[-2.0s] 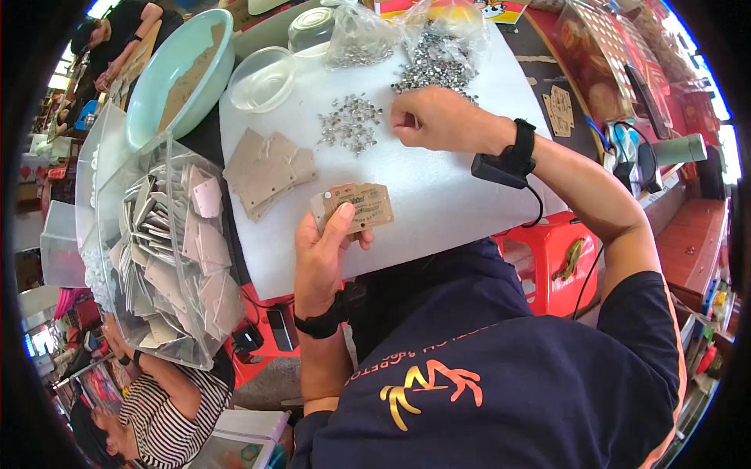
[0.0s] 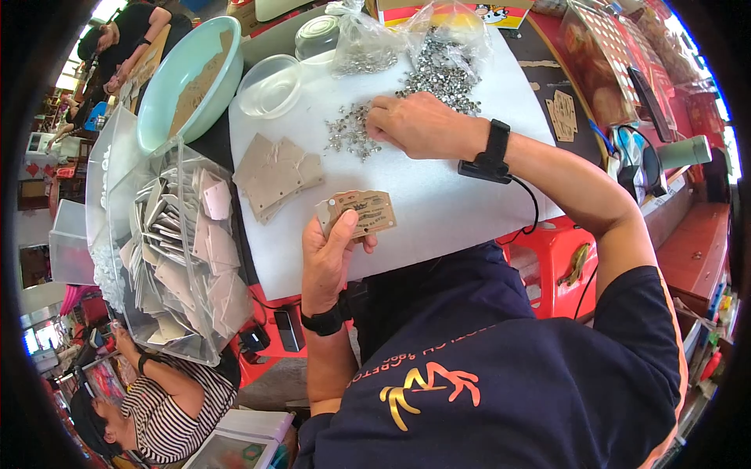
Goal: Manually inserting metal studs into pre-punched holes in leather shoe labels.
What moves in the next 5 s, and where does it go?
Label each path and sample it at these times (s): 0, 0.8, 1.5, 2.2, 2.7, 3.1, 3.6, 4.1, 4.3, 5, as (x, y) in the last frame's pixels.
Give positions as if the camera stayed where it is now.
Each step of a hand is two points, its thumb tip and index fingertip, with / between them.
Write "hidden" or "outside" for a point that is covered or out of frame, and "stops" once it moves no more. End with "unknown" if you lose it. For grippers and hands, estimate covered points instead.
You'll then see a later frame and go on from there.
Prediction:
tan printed leather shoe label: hidden (357, 212) (367, 201) (369, 198) (374, 193) (366, 195) (364, 196) (366, 195) (367, 194) (372, 193)
right hand: (384, 133)/(386, 129) (430, 140)/(429, 137) (416, 142)/(420, 140) (414, 139)/(420, 133) (421, 140)/(425, 135) (427, 160)/(429, 152) (424, 159)/(438, 152) (422, 155)/(428, 151) stops

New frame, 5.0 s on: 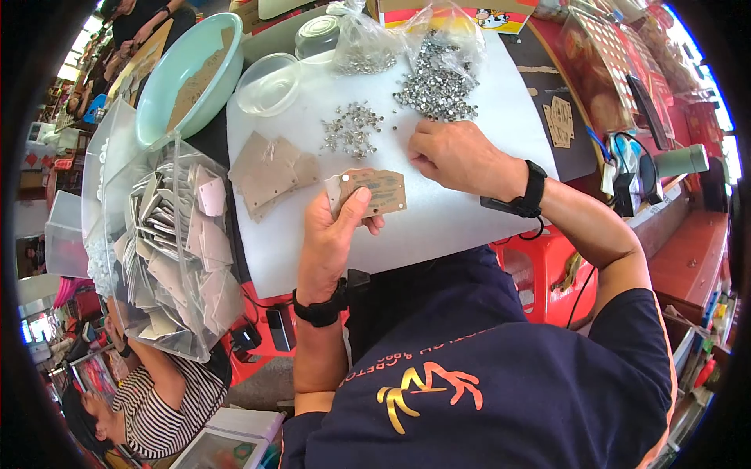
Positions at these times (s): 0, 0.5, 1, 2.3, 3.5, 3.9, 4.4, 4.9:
tan printed leather shoe label: (367, 192) (401, 197) (416, 206) (387, 181) (334, 203) (333, 208) (339, 204) (359, 183)
small silver metal stud: hidden hidden hidden hidden hidden hidden (393, 126) (402, 142)
left hand: (364, 189)/(374, 180) (397, 192)/(407, 183) (415, 205)/(423, 199) (381, 187)/(386, 163) (330, 198)/(329, 180) (330, 202)/(330, 187) (339, 199)/(337, 184) (360, 175)/(360, 160)
right hand: (422, 158)/(424, 153) (422, 169)/(423, 175) (433, 185)/(434, 191) (419, 173)/(406, 174) (437, 118)/(436, 117) (403, 126)/(403, 121) (402, 129)/(403, 129) (409, 139)/(407, 153)

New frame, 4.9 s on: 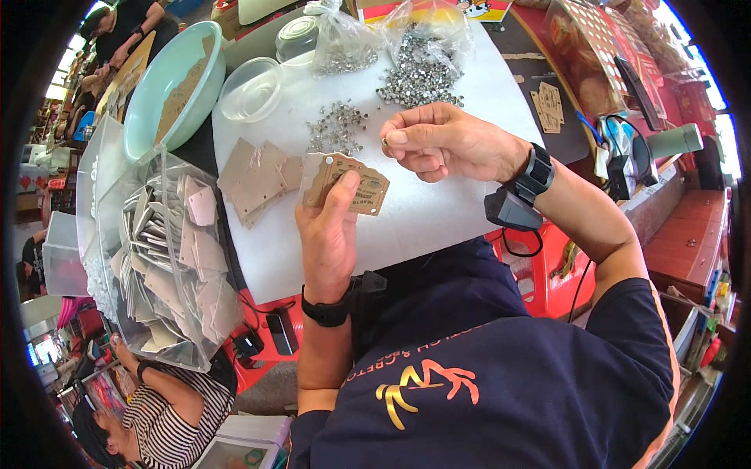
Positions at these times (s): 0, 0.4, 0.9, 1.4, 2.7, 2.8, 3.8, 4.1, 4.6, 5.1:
tan printed leather shoe label: (345, 184) (334, 189) (337, 189) (348, 178) (352, 180) (352, 179) (476, 155) (569, 146) (562, 141) (560, 143)
small silver metal stud: (385, 140) (381, 146) (375, 153) (371, 161) (372, 163) (372, 163) hidden hidden hidden hidden
left hand: (345, 176)/(345, 161) (337, 183)/(330, 166) (340, 182)/(338, 168) (359, 169)/(357, 155) (362, 173)/(357, 158) (363, 173)/(358, 158) (370, 183)/(371, 170) (372, 187)/(379, 178) stops
right hand: (392, 136)/(391, 150) (424, 153)/(427, 149) (426, 152)/(429, 148) (382, 162)/(382, 157) (382, 166)/(379, 159) (383, 166)/(381, 160) (494, 140)/(485, 146) (581, 133)/(575, 140) (571, 131)/(572, 134) (567, 133)/(572, 132)

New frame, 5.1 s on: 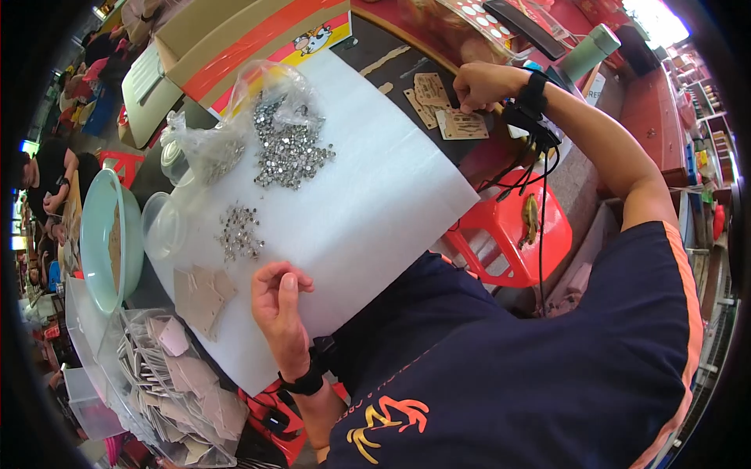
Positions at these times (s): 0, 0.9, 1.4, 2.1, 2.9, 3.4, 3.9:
tan printed leather shoe label: (462, 124) (464, 119) (290, 244) (235, 306) (235, 318) stops
small silver metal stud: hidden hidden (283, 215) (223, 286) (225, 304) stops
left hand: (287, 278)/(288, 266) (284, 275)/(288, 267) (319, 269)/(305, 237) (245, 305)/(240, 284) (241, 318)/(234, 303) stops
right hand: (464, 111)/(470, 106) (492, 117)/(487, 104) (331, 226)/(316, 213) (290, 217)/(284, 220) (267, 169)/(266, 163) (269, 183)/(268, 180) (276, 181)/(276, 176)

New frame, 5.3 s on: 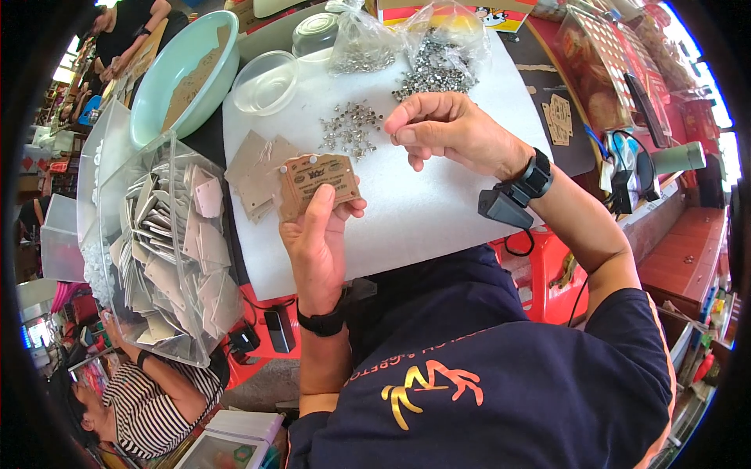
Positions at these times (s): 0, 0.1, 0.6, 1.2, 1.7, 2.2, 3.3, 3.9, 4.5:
tan printed leather shoe label: (317, 183) (324, 175) (339, 160) (345, 151) (353, 151) (353, 153) (356, 160) (355, 163) (345, 161)
small silver metal stud: (313, 158) (319, 150) (337, 134) (344, 123) (358, 123) (361, 125) (365, 133) (367, 136) (351, 136)
left hand: (324, 188)/(325, 167) (328, 181)/(331, 160) (349, 170)/(341, 137) (351, 159)/(356, 135) (365, 158)/(366, 128) (367, 161)/(360, 128) (371, 167)/(368, 136) (371, 167)/(368, 138) (367, 171)/(369, 146)
right hand: (402, 134)/(387, 130) (401, 140)/(382, 128) (408, 142)/(382, 100) (417, 131)/(386, 96) (405, 142)/(383, 109) (407, 144)/(385, 111) (407, 147)/(382, 113) (407, 147)/(383, 111) (394, 149)/(379, 102)

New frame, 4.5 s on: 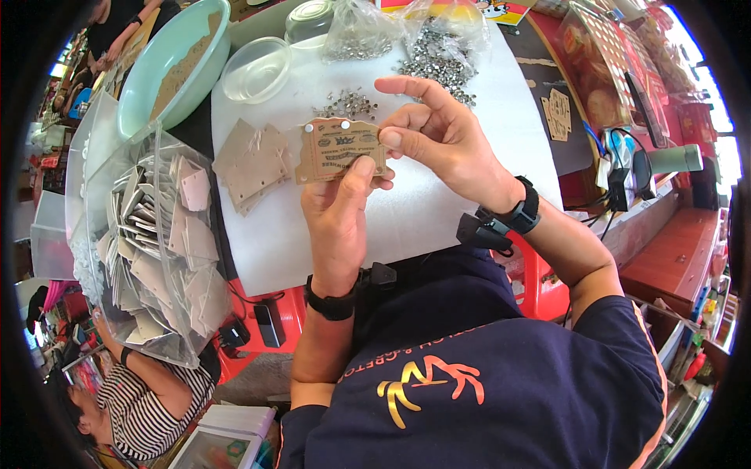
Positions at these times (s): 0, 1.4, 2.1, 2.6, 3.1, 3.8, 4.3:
tan printed leather shoe label: (338, 150) (304, 190) (306, 192) (306, 193) (304, 193) (304, 192) (311, 178)
small silver metal stud: (345, 124) hidden hidden hidden hidden (312, 175) (319, 155)
small silver metal stud: hidden hidden hidden (374, 109) (378, 119) (399, 129) hidden
left hand: (361, 161)/(364, 135) (333, 191)/(334, 180) (334, 195)/(325, 174) (333, 194)/(331, 177) (334, 196)/(330, 175) (329, 193)/(328, 174) (338, 178)/(339, 164)
right hand: (391, 138)/(376, 89) (402, 106)/(402, 102) (384, 104)/(387, 99) (382, 110)/(379, 121) (387, 121)/(389, 123) (411, 125)/(409, 118) (407, 133)/(409, 127)

